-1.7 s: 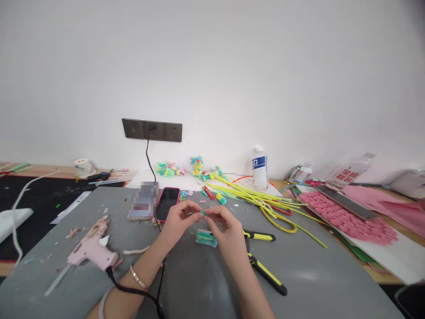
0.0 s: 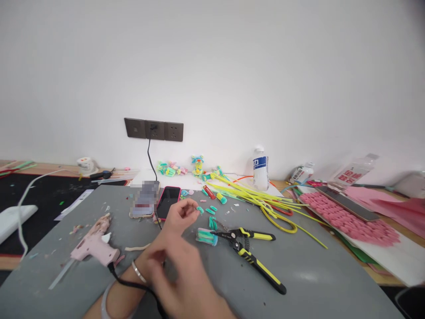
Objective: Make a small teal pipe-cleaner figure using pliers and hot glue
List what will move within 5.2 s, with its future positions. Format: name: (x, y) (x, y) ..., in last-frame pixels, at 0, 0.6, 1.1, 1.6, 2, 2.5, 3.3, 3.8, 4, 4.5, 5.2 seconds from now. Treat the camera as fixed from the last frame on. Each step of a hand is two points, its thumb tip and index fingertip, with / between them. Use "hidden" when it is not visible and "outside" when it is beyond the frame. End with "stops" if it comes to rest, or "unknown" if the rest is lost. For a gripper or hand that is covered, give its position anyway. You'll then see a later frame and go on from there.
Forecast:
pink hot glue gun: (95, 245) (91, 237) (232, 207) (234, 228) (233, 227) (232, 227) (232, 226) (203, 214) (185, 220) (179, 230) (179, 230)
teal pipe-cleaner piece: (200, 209) (200, 208) (199, 208) (198, 209) (198, 210) (197, 209) (197, 209) (172, 189) (164, 185) (174, 192) (184, 199)
teal pipe-cleaner piece: (213, 208) (213, 208) (213, 208) (213, 208) (213, 208) (213, 208) (213, 208) (213, 208) (213, 208) (213, 208) (204, 204)
left hand: (202, 212)/(197, 211) (203, 210)/(197, 211) (201, 209)/(196, 210) (200, 211)/(195, 210) (200, 211)/(196, 211) (197, 210)/(194, 209) (197, 212)/(195, 210) (172, 190)/(170, 190) (167, 187)/(163, 186) (174, 192)/(172, 192) (186, 200)/(182, 200)
right hand: (154, 258)/(147, 255) (94, 260)/(102, 230) (232, 206)/(213, 209) (239, 231)/(221, 240) (236, 230)/(221, 243) (236, 231)/(222, 244) (237, 230)/(222, 242) (204, 224)/(205, 208) (194, 232)/(190, 222) (192, 224)/(192, 220) (217, 210)/(216, 211)

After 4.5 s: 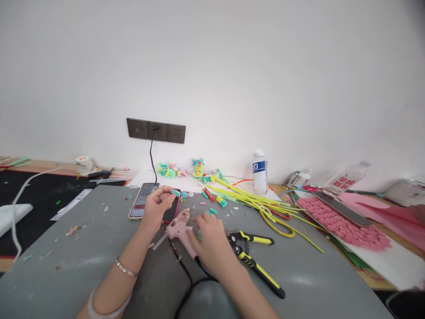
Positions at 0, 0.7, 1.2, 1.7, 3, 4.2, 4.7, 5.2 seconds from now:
teal pipe-cleaner piece: (176, 193) (186, 201) (188, 204) stops
teal pipe-cleaner piece: (213, 211) (205, 206) (198, 203) (195, 204) (210, 203) (192, 206) stops
left hand: (176, 194)/(174, 193) (188, 202)/(183, 202) (191, 206)/(185, 206) (191, 205)/(186, 206) (191, 206)/(185, 206) (191, 206)/(188, 207) stops
right hand: (193, 226)/(193, 222) (216, 212)/(215, 214) (199, 204)/(202, 207) (195, 206)/(198, 209) (214, 206)/(214, 208) (192, 206)/(195, 210) stops

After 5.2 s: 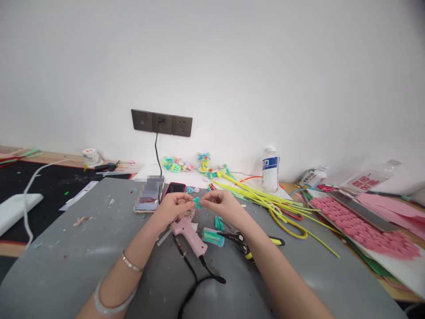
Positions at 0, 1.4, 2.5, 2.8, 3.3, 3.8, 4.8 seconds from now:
pink hot glue gun: (185, 229) (185, 229) (185, 229) (181, 225) (205, 210) (243, 219) (232, 217)
teal pipe-cleaner piece: (196, 201) (196, 201) (190, 192) (189, 191) (168, 185) (187, 200) (191, 208)
teal pipe-cleaner piece: (199, 203) (198, 203) (193, 195) (191, 194) (172, 187) (190, 203) (194, 211)
left hand: (198, 203)/(194, 204) (198, 203)/(194, 204) (192, 194)/(186, 196) (189, 192)/(184, 195) (170, 185)/(162, 196) (186, 199)/(184, 202) (189, 206)/(185, 208)
right hand: (200, 202)/(201, 207) (201, 203)/(200, 208) (193, 231)/(193, 226) (191, 239)/(188, 211) (205, 226)/(213, 217) (243, 218)/(222, 221) (229, 224)/(218, 240)

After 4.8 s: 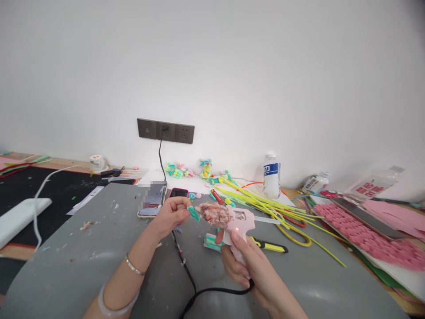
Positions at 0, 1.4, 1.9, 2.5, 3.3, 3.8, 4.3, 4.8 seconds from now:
pink hot glue gun: (232, 222) (237, 225) (252, 220) (104, 232) (104, 240) stops
teal pipe-cleaner piece: (193, 213) (189, 207) (191, 205) (202, 210) (207, 216) (205, 213) stops
teal pipe-cleaner piece: (196, 215) (192, 209) (194, 207) (204, 213) (209, 218) (207, 215) stops
left hand: (191, 211)/(187, 213) (188, 204)/(185, 208) (190, 204)/(187, 206) (200, 208)/(198, 208) (206, 216)/(202, 216) (205, 212)/(200, 214) stops
right hand: (230, 228)/(219, 244) (233, 234)/(224, 251) (249, 229)/(241, 244) (112, 261)/(130, 208) (111, 274)/(119, 261) (218, 193)/(217, 195) (209, 198)/(210, 196) (221, 207)/(226, 211)

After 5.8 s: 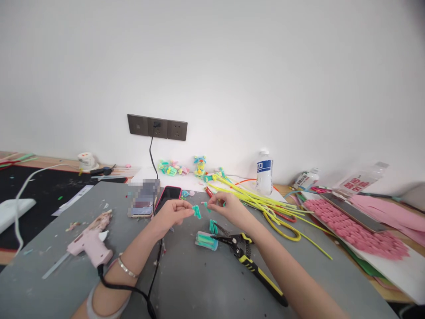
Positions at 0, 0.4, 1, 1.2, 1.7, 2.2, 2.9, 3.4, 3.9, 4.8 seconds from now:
teal pipe-cleaner piece: hidden hidden hidden hidden (221, 207) (222, 202) (224, 203) (223, 211) (218, 215) (211, 204)
right hand: (207, 205)/(208, 208) (208, 214)/(215, 216) (212, 222)/(214, 218) (215, 229)/(217, 222) (217, 201)/(220, 202) (223, 200)/(227, 205) (221, 210)/(219, 203) (223, 214)/(226, 212) (219, 213)/(223, 217) (211, 209)/(213, 210)

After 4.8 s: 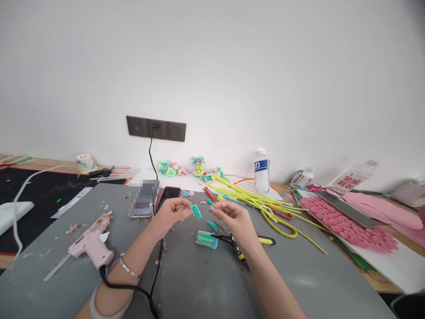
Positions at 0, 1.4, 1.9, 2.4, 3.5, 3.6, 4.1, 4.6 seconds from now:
teal pipe-cleaner piece: (196, 211) (190, 234) (199, 220) stops
teal pipe-cleaner piece: (198, 214) (193, 239) (201, 223) stops
teal pipe-cleaner piece: (211, 203) (195, 218) (209, 222) (208, 218) (206, 223) stops
left hand: (194, 209)/(191, 211) (189, 235)/(184, 231) (199, 220)/(193, 221) stops
right hand: (211, 208)/(213, 209) (193, 219)/(197, 220) (208, 218)/(209, 219) (207, 214)/(211, 219) (203, 223)/(208, 223) stops

